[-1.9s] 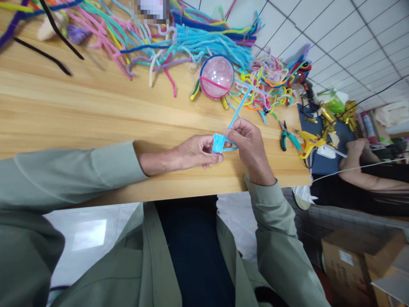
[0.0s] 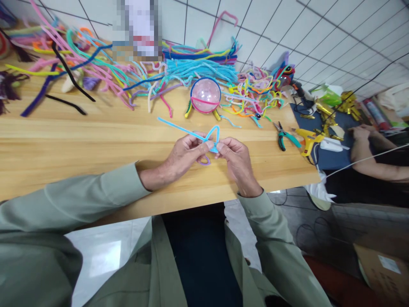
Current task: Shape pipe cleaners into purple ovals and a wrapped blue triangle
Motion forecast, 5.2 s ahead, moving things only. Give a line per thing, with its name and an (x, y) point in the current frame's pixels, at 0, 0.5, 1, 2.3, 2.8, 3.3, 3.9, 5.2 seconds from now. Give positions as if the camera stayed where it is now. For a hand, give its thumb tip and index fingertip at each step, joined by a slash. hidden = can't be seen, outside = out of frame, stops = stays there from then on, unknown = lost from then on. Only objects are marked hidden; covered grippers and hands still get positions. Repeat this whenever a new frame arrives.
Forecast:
left hand: (221, 145)/(210, 143) (218, 142)/(205, 140) (218, 143)/(203, 143) (217, 141)/(204, 143) (217, 143)/(204, 144) (214, 139)/(203, 148) (214, 140)/(206, 147) (217, 142)/(207, 150)

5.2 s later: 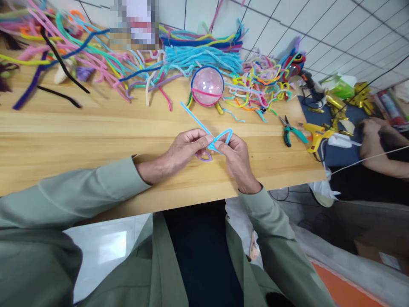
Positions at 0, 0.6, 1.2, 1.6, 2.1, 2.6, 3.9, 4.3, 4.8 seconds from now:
light blue pipe cleaner triangle: (218, 142) (222, 140) (222, 140) (221, 140) (216, 141) (213, 137) (212, 135) (214, 136) (213, 138)
left hand: (219, 137)/(208, 146) (215, 144)/(217, 144) (218, 144)/(219, 140) (219, 144)/(218, 140) (218, 142)/(215, 138) (214, 134)/(207, 141) (214, 132)/(208, 137) (216, 134)/(209, 138) (216, 138)/(212, 142)
right hand: (212, 141)/(216, 145) (217, 139)/(220, 143) (216, 140)/(217, 143) (214, 141)/(215, 143) (213, 142)/(212, 142) (221, 136)/(224, 146) (211, 137)/(215, 137) (215, 136)/(218, 137) (216, 137)/(218, 139)

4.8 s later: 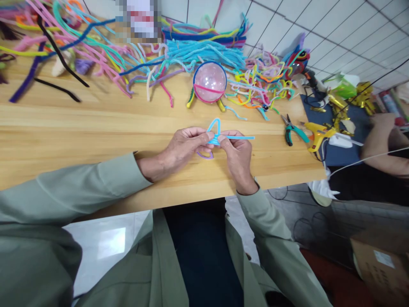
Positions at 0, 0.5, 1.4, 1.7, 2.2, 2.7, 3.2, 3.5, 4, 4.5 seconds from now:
light blue pipe cleaner triangle: (215, 136) (211, 136) (209, 138) (207, 137) (206, 135) (208, 138) (210, 139) (209, 140) (210, 140) (214, 138)
left hand: (219, 135)/(213, 139) (223, 140)/(214, 142) (220, 139)/(214, 143) (218, 139)/(209, 141) (214, 138)/(207, 141) (219, 140)/(210, 144) (223, 140)/(212, 141) (219, 138)/(211, 141) (224, 145)/(208, 138) (222, 146)/(212, 137)
right hand: (218, 135)/(220, 136) (214, 136)/(216, 139) (219, 132)/(218, 142) (217, 134)/(216, 144) (215, 138)/(212, 140) (213, 138)/(215, 143) (216, 134)/(214, 137) (214, 136)/(214, 137) (212, 140)/(213, 140) (215, 137)/(217, 142)

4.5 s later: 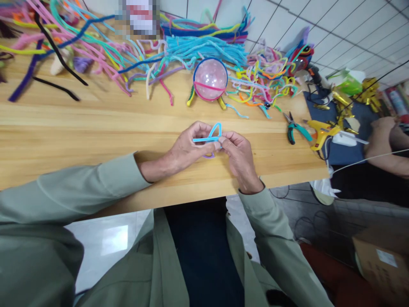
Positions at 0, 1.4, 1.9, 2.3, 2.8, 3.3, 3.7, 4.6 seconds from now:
light blue pipe cleaner triangle: (214, 136) (217, 139) (215, 139) (215, 140) (217, 141) (223, 136) stops
left hand: (223, 145)/(212, 135) (219, 133)/(206, 133) (216, 131)/(204, 131) (216, 133)/(203, 132) (219, 135)/(207, 133) (224, 140)/(210, 140) (223, 136)/(210, 142) (223, 141)/(219, 133)
right hand: (216, 136)/(217, 140) (218, 135)/(220, 141) (226, 131)/(223, 139) (214, 135)/(217, 143) (213, 137)/(215, 142) (220, 134)/(222, 140) (219, 139)/(220, 143) (220, 138)/(221, 143)

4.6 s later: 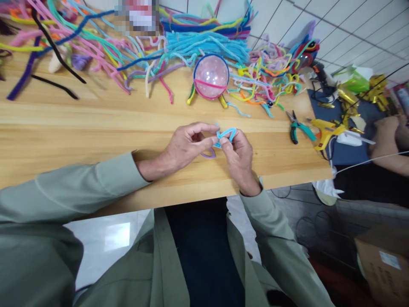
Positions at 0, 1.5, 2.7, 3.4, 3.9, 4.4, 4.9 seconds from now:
light blue pipe cleaner triangle: (224, 138) (218, 135) (216, 139) (211, 138) stops
left hand: (223, 140)/(219, 133) (220, 132)/(212, 136) (226, 141)/(215, 144) (219, 139)/(209, 142) (219, 137)/(210, 142) (225, 140)/(216, 144) (223, 135)/(213, 142)
right hand: (220, 138)/(221, 142) (227, 133)/(224, 141) (228, 131)/(226, 139) (220, 134)/(218, 140) (216, 133)/(215, 139) (217, 134)/(219, 139) (222, 134)/(222, 135)

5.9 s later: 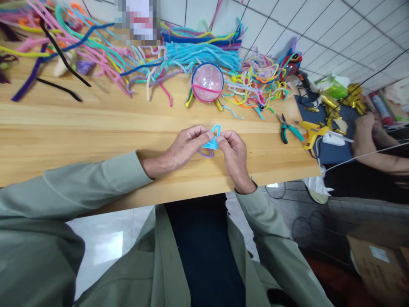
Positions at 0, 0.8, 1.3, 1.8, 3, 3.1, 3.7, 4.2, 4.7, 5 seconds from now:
light blue pipe cleaner triangle: (213, 139) (220, 150) (222, 129) (222, 129) (197, 129) (200, 128) (241, 119) (198, 129) (196, 132) (190, 126)
left hand: (219, 136)/(211, 141) (224, 148)/(216, 150) (212, 137)/(209, 143) (178, 137)/(181, 136) (183, 137)/(181, 120) (183, 135)/(180, 124) (189, 139)/(202, 120) (187, 134)/(180, 122) (187, 140)/(193, 136) (189, 137)/(193, 130)
right hand: (217, 135)/(218, 142) (230, 141)/(227, 149) (238, 147)/(237, 146) (232, 155)/(230, 153) unknown

